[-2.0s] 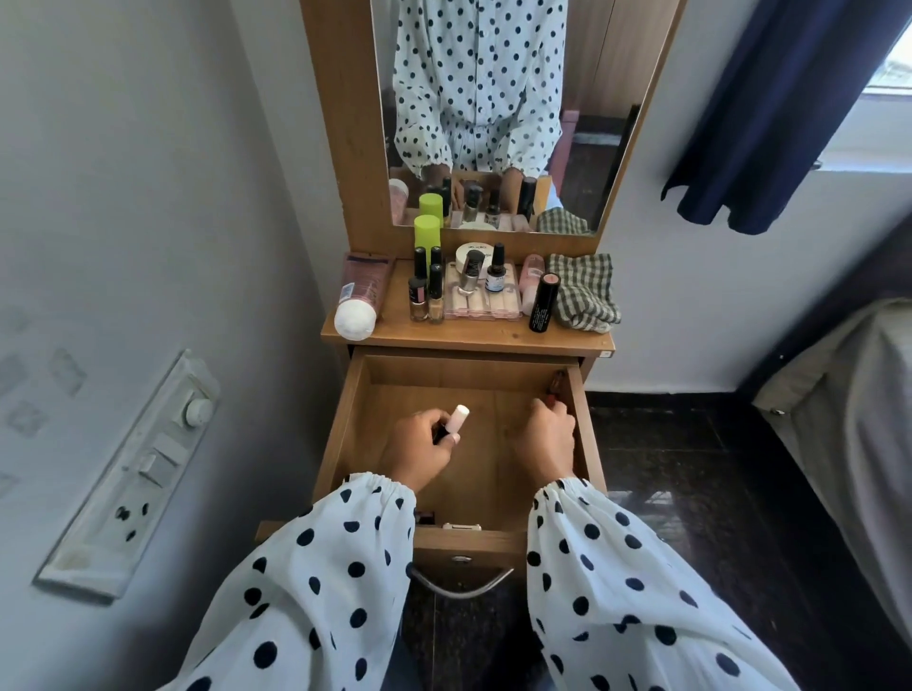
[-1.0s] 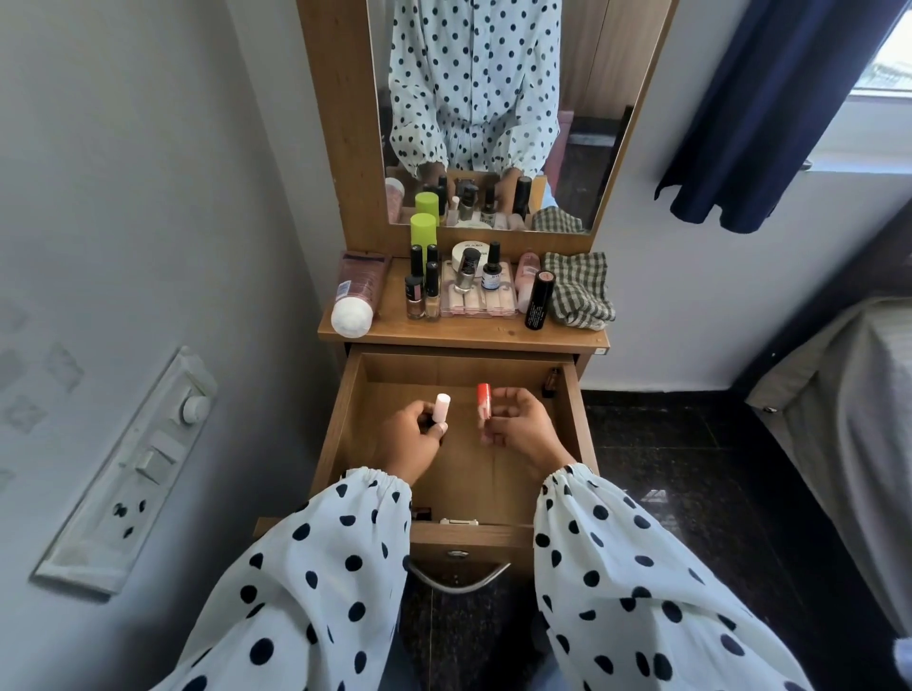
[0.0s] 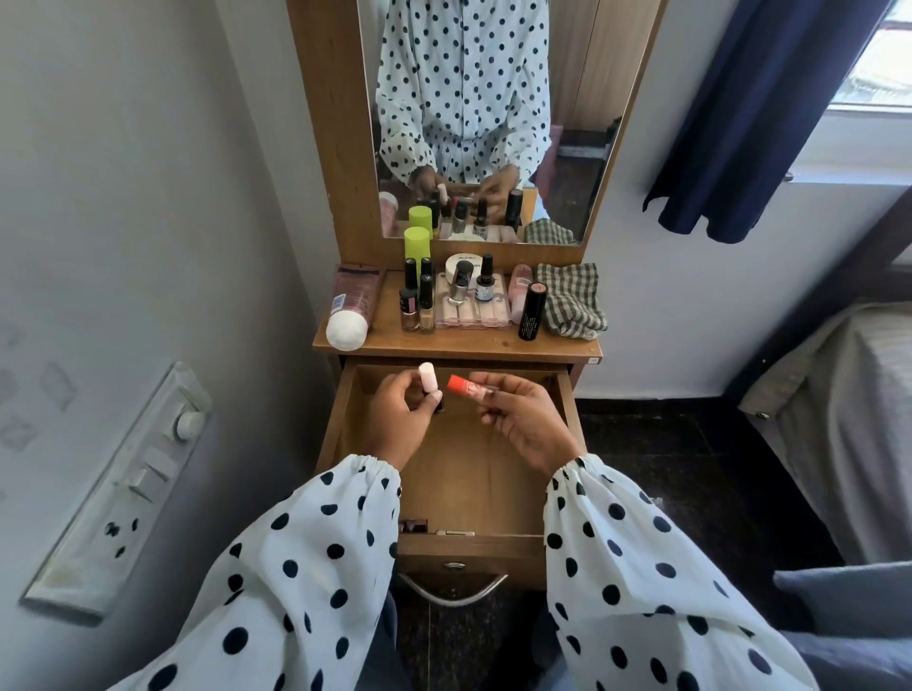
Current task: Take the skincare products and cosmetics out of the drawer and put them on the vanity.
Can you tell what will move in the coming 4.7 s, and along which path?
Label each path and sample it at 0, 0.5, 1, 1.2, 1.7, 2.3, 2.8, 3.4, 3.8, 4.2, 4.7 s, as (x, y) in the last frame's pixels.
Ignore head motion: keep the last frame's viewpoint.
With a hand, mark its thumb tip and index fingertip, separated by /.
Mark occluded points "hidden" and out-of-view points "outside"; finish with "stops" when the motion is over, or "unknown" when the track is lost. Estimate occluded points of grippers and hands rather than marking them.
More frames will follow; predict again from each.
dark nail polish with pale pink cap: (430, 385) (456, 285) (478, 290) (484, 288) stops
pink lip balm with orange cap: (475, 390) (493, 272) (504, 285) stops
peach lip gloss with black cap: (545, 390) (545, 390) (545, 390) (545, 390) (545, 390) (545, 390) (545, 390) hidden hidden hidden (475, 446)
left hand: (436, 392)/(425, 377) (462, 285)/(449, 270) (473, 286)/(470, 293) (483, 279)/(476, 295) (480, 292)/(480, 281) (478, 290)/(477, 269) (477, 298)/(478, 286) (433, 442)/(444, 442) (441, 456)/(449, 458) (442, 456)/(448, 460) (414, 490)/(423, 485)
right hand: (478, 398)/(469, 382) (501, 268)/(496, 255) (511, 277)/(498, 256) (511, 271)/(498, 242) (503, 280)/(501, 255) (506, 285)/(514, 248) (508, 286)/(510, 261) (523, 404)/(523, 404) (528, 402)/(526, 401) (528, 398)/(531, 397) (482, 448)/(469, 439)

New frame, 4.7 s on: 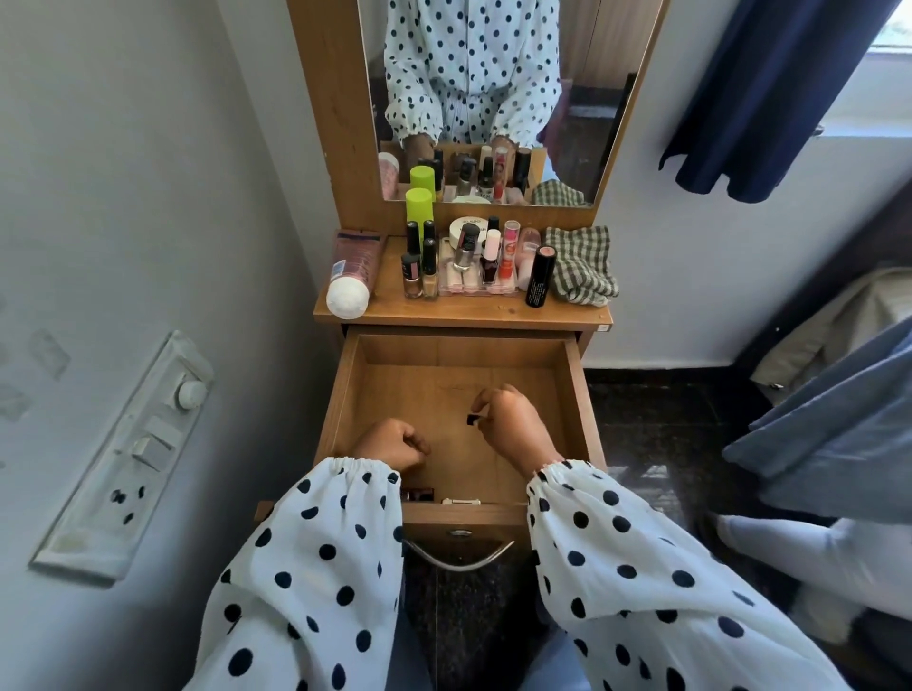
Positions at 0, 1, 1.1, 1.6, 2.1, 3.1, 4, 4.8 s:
peach lip gloss with black cap: (480, 417) (476, 418) (475, 417) (465, 400) (463, 311) hidden (456, 301) (456, 301)
brown nail polish with black cap: (419, 494) (413, 428) (408, 422) (412, 396) (411, 307) (432, 324) (497, 293) (498, 289)
left hand: (419, 461)/(428, 455) (409, 418)/(411, 416) (405, 411)/(408, 412) (409, 390)/(400, 376) (413, 306)/(397, 292) (432, 319)/(429, 308) (408, 390)/(418, 386) (418, 393)/(428, 391)
right hand: (487, 419)/(474, 410) (480, 422)/(478, 409) (478, 418)/(480, 407) (477, 406)/(473, 391) (477, 312)/(474, 300) (437, 307)/(424, 294) (508, 287)/(499, 271) (574, 264)/(568, 259)

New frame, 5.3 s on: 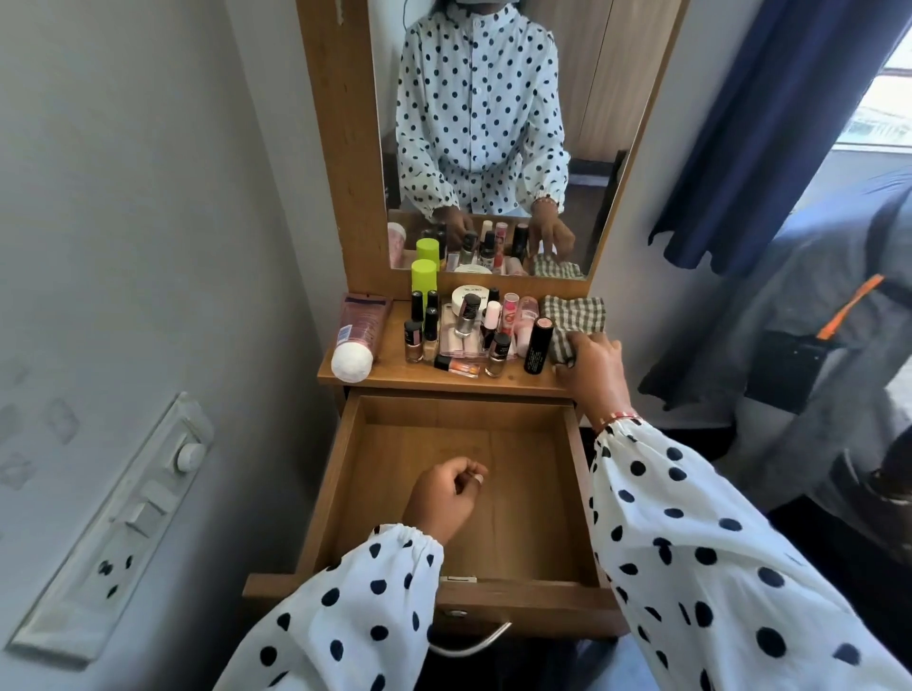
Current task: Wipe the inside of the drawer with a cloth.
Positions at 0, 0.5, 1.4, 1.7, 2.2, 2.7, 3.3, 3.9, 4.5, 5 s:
green checked cloth: (574, 323) (592, 349) (474, 475) (512, 421) (509, 460) (507, 454) (509, 456) (377, 445) (358, 512) (387, 427)
left hand: (478, 475)/(487, 475) (466, 477)/(477, 478) (469, 472)/(478, 475) (442, 477)/(454, 470) (427, 465)/(439, 456) (370, 452)/(380, 444) (349, 467)/(333, 420) (356, 445)/(339, 423) (342, 428)/(338, 423) (352, 424)/(350, 416)
right hand: (564, 362)/(571, 338) (595, 368)/(597, 369) (478, 468)/(497, 453) (524, 424)/(533, 409) (521, 472)/(515, 444) (509, 470)/(511, 447) (526, 471)/(531, 445) (374, 468)/(376, 436) (371, 545)/(352, 501) (372, 460)/(378, 426)

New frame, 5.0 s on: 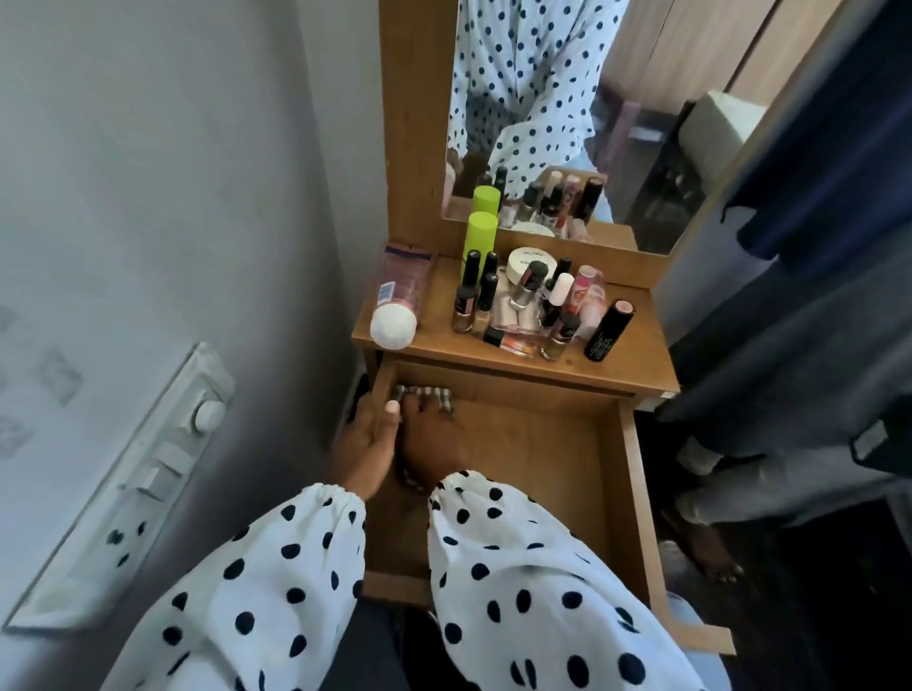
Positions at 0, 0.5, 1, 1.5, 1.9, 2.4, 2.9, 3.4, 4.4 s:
green checked cloth: (423, 403) (528, 431) (530, 517) (477, 436) (546, 506) (389, 489) (403, 496) (408, 476) (536, 559)
left hand: (388, 400)/(383, 385) (390, 398)/(385, 397) (393, 408)/(366, 394) (396, 413)/(375, 396) (380, 399)/(375, 392) (365, 402)/(376, 411) (364, 393)/(379, 406) (359, 396)/(377, 404) (508, 449)/(499, 422)
right hand: (400, 432)/(408, 396) (536, 443)/(545, 415) (521, 514)/(528, 464) (480, 446)/(487, 411) (559, 500)/(555, 491) (391, 476)/(391, 472) (395, 490)/(381, 460) (407, 467)/(404, 437) (560, 551)/(550, 554)

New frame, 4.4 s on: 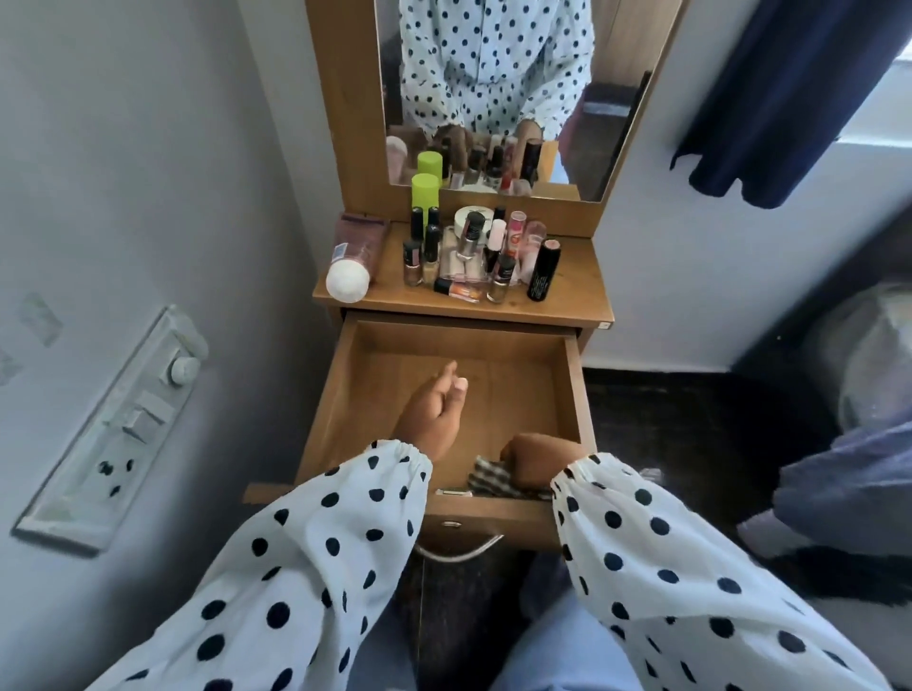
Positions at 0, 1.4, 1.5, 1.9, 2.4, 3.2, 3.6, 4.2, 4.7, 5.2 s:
green checked cloth: (497, 479) (511, 401) (509, 426) (496, 474) (507, 368) (370, 354) (359, 458) (386, 364) (522, 372) (416, 392)
left hand: (460, 379)/(456, 360) (424, 371)/(432, 381) (420, 369)/(428, 380) (403, 358)/(403, 355) (333, 359)/(328, 338) (334, 373)/(335, 359) (330, 357)/(335, 363) (339, 366)/(342, 371) (344, 363)/(348, 376) (345, 362)/(337, 362)
right hand: (517, 468)/(511, 475) (512, 391)/(525, 390) (519, 410)/(527, 412) (496, 464)/(512, 470) (516, 364)/(534, 357) (378, 356)/(371, 329) (361, 465)/(353, 459) (389, 387)/(391, 357) (521, 399)/(532, 358) (422, 417)/(426, 380)

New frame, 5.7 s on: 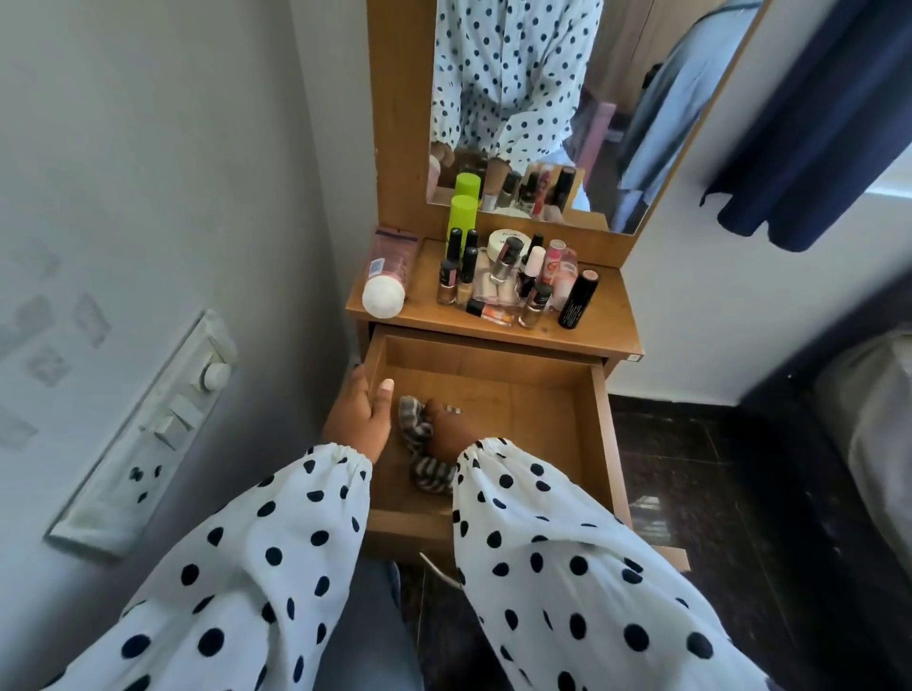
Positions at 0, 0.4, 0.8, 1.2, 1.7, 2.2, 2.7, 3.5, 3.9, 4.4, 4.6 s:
green checked cloth: (422, 445) (531, 467) (401, 450) (395, 486) (518, 508) (479, 462) (488, 407) (465, 419) (470, 421) (456, 409) (463, 409)
left hand: (382, 378)/(366, 362) (385, 375)/(374, 366) (374, 373)/(363, 364) (374, 373)/(360, 361) (380, 376)/(364, 363) (403, 383)/(385, 355) (471, 407)/(468, 398) (438, 393)/(444, 402) (464, 412)/(460, 413) (447, 400)/(442, 402) (449, 398)/(446, 403)
right hand: (427, 435)/(429, 404) (547, 486)/(549, 438) (406, 464)/(415, 430) (416, 475)/(400, 475) (539, 497)/(542, 496) (500, 463)/(483, 467) (487, 425)/(489, 398) (477, 420)/(478, 412) (479, 421)/(484, 407) (464, 424)/(463, 427) (473, 424)/(474, 421)

